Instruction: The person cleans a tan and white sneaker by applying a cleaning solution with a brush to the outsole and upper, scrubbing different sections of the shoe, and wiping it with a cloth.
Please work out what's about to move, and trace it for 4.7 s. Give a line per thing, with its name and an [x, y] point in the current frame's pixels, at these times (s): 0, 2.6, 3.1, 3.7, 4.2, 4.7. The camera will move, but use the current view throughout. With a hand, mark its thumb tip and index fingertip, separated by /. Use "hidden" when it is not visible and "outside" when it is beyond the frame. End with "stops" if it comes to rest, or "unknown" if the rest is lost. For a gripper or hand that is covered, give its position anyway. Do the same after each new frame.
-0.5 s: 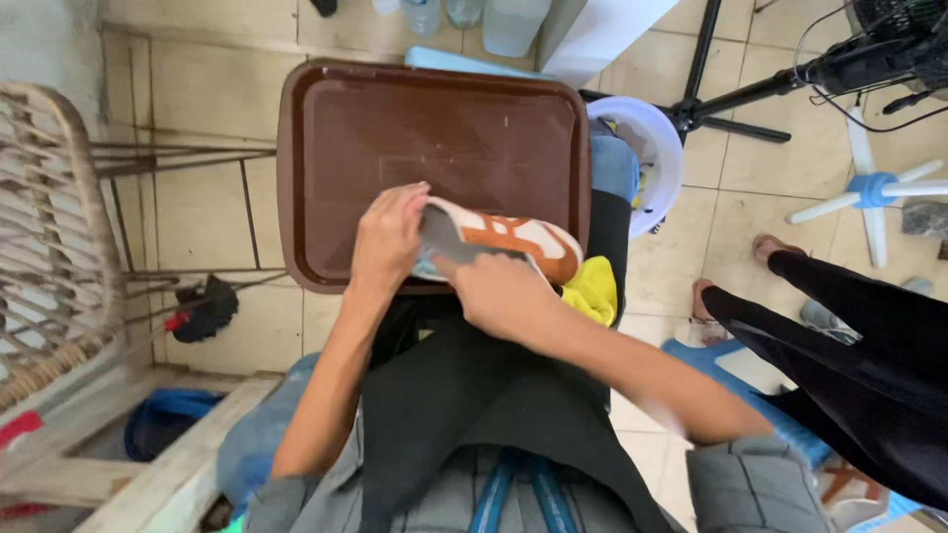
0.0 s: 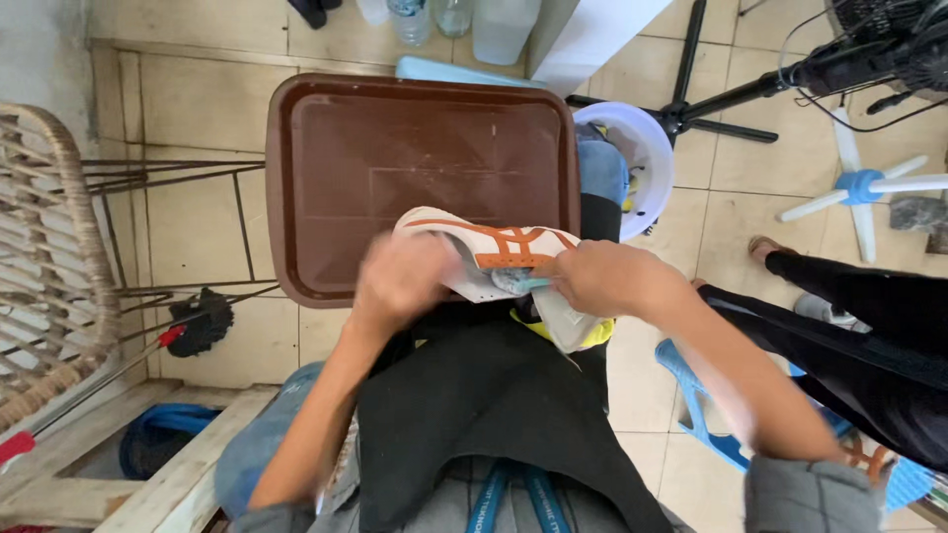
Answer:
tan and white sneaker: [489, 252] [494, 273] [527, 336] [576, 411] [576, 411] [488, 289]
yellow and grey cloth: [581, 330] [581, 330] [617, 367] [573, 347] [631, 360] [605, 302]
light blue cleaning brush: [524, 283] outside outside outside hidden hidden
left hand: [465, 269]/[460, 260] [520, 270]/[521, 258] [544, 329]/[569, 258] [525, 284]/[521, 297] outside/[674, 494] [442, 296]/[399, 240]

